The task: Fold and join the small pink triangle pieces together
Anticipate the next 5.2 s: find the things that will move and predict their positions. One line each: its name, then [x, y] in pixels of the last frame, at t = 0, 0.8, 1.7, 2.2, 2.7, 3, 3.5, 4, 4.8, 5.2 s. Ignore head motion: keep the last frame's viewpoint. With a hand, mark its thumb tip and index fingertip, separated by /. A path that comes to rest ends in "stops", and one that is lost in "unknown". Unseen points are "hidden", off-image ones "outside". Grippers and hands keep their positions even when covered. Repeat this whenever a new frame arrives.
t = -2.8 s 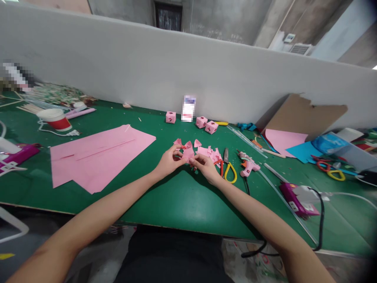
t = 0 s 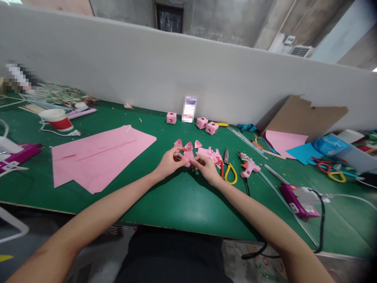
right hand: [190, 161]/[192, 164] [189, 163]/[191, 166] [191, 160]/[189, 165] [189, 163]/[190, 166] [188, 164]/[190, 167] [188, 165]/[190, 168] [199, 153]/[194, 160] [193, 160]/[193, 162] [190, 162]/[190, 162] [190, 162]/[191, 163]

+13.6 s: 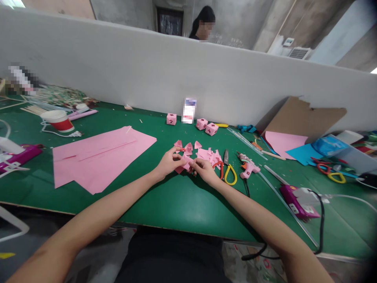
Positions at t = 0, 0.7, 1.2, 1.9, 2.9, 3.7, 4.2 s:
small folded pink paper piece: [186, 162] [187, 162] [186, 160] [186, 159] [185, 160] [194, 150] [198, 149]
left hand: [188, 161]/[184, 152] [187, 161]/[184, 151] [187, 158]/[183, 149] [186, 157]/[183, 149] [189, 163]/[186, 152] [179, 147]/[179, 145] [176, 153]/[181, 150]
right hand: [190, 162]/[191, 169] [187, 166]/[189, 170] [189, 162]/[188, 171] [187, 165]/[188, 168] [190, 163]/[191, 166] [200, 154]/[197, 159] [200, 153]/[197, 157]

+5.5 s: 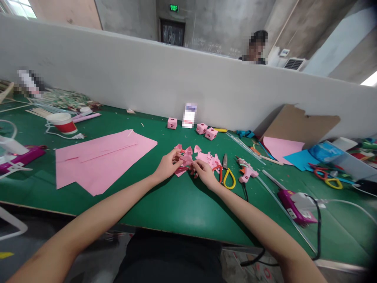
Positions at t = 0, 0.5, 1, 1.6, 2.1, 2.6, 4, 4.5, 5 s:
right hand: [192, 162]/[191, 167] [191, 164]/[190, 163] [190, 165]/[190, 163] [192, 163]/[191, 166] [189, 167]/[192, 166] [194, 162]/[193, 162] [189, 168]/[188, 158] [190, 165]/[188, 162] [191, 164]/[189, 163]

